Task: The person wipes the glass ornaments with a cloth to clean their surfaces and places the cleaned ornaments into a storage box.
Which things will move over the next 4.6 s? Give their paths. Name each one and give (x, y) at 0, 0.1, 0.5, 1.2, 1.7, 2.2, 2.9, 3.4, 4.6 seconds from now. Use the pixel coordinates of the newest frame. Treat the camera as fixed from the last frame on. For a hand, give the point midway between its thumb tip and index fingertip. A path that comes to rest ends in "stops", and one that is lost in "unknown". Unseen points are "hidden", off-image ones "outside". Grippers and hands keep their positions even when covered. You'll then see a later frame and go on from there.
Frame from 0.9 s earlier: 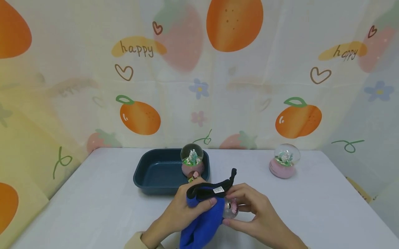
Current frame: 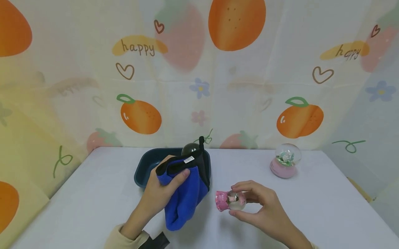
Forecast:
blue cloth with black trim: (185, 188) (184, 188) (182, 185) (161, 187) (161, 183) (161, 183) (161, 184) (162, 186) (180, 197)
small snow globe with bright pink base: (231, 201) (230, 200) (228, 198) (205, 177) (192, 171) (187, 171) (184, 174) (185, 174) hidden
left hand: (184, 167) (183, 167) (183, 167) (162, 164) (163, 164) (163, 163) (163, 163) (166, 166) (185, 181)
right hand: (228, 202) (227, 201) (224, 197) (203, 176) (187, 170) (177, 173) (175, 177) (179, 175) (242, 161)

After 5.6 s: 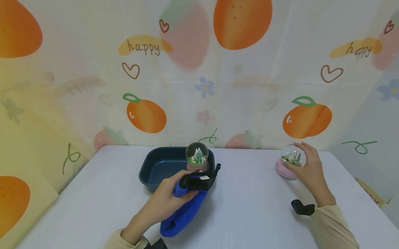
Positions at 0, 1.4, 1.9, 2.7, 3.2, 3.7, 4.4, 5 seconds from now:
blue cloth with black trim: (189, 199) (189, 197) (183, 189) (179, 188) (192, 203) (189, 199) (190, 202) (183, 194)
large snow globe with pale pink base: (291, 162) (272, 164) (254, 164) (216, 191) (212, 194) (212, 193) (212, 190) (211, 184)
left hand: (194, 185) (192, 181) (181, 170) (174, 173) (199, 183) (194, 180) (197, 186) (187, 178)
right hand: (284, 153) (270, 158) (252, 158) (215, 186) (209, 193) (206, 190) (209, 189) (211, 182)

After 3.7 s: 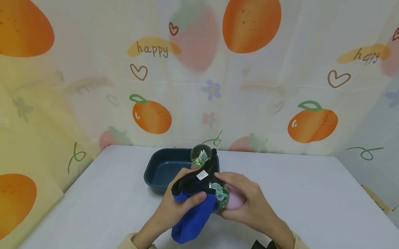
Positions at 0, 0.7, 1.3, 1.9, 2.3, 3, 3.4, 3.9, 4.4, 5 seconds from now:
large snow globe with pale pink base: (223, 196) (222, 192) (220, 186) (224, 193) (222, 195) (221, 193) (221, 192) (218, 196) (218, 199) (216, 202)
left hand: (200, 181) (204, 188) (194, 180) (192, 177) (195, 179) (204, 186) (206, 188) (198, 183) (198, 184) (200, 186)
right hand: (213, 193) (216, 191) (218, 185) (221, 188) (220, 191) (220, 190) (220, 191) (218, 194) (217, 195) (216, 198)

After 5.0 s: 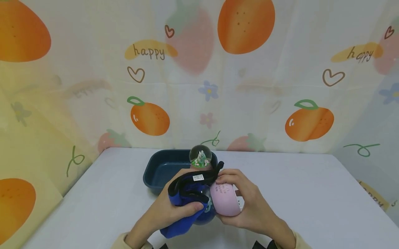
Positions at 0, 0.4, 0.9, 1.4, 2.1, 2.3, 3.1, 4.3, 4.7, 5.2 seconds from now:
blue cloth with black trim: (187, 201) (185, 200) (195, 205) (188, 202) (184, 201) (185, 197) (190, 194) (186, 193) (188, 194) (192, 201)
large snow globe with pale pink base: (214, 201) (215, 202) (216, 201) (214, 206) (216, 202) (217, 196) (218, 184) (219, 189) (224, 194) (224, 196)
left hand: (198, 185) (196, 180) (205, 193) (198, 184) (193, 184) (191, 177) (196, 178) (193, 184) (194, 187) (201, 194)
right hand: (214, 198) (213, 197) (211, 198) (211, 201) (216, 197) (216, 193) (220, 180) (221, 186) (226, 188) (228, 185)

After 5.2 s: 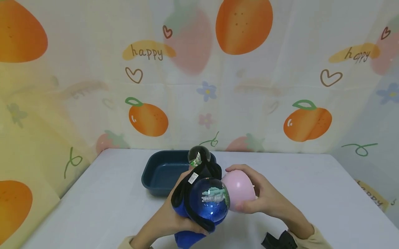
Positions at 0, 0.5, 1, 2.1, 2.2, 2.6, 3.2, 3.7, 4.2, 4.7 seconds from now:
blue cloth with black trim: (190, 202) (194, 198) (192, 198) (198, 210) (195, 208) (190, 198) (186, 193) stops
large snow globe with pale pink base: (223, 196) (219, 186) (218, 181) (220, 184) (221, 181) (223, 181) (220, 190) (219, 198) (220, 190) (218, 197)
left hand: (199, 195) (199, 184) (195, 180) (204, 185) (202, 184) (191, 180) (192, 179) (189, 177) (191, 179) (187, 175)
right hand: (227, 186) (221, 183) (225, 178) (220, 179) (220, 181) (218, 183) (212, 191) (210, 196) (213, 192) (211, 196)

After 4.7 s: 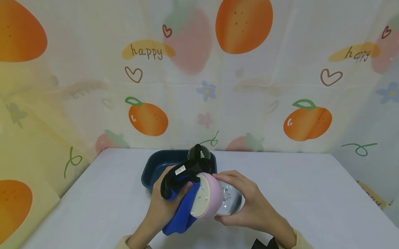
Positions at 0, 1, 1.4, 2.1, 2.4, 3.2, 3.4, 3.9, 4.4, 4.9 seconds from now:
blue cloth with black trim: (183, 194) (185, 195) (180, 187) (188, 193) (187, 191) (188, 190) (196, 193) (190, 197) (190, 202) (187, 201)
large snow globe with pale pink base: (218, 196) (220, 200) (220, 188) (221, 184) (221, 182) (219, 185) (220, 186) (217, 195) (220, 197) (217, 207)
left hand: (187, 175) (188, 176) (178, 172) (194, 176) (191, 175) (189, 175) (200, 182) (195, 182) (201, 189) (195, 186)
right hand: (211, 195) (211, 197) (217, 191) (219, 182) (220, 181) (218, 184) (217, 187) (214, 192) (215, 194) (213, 202)

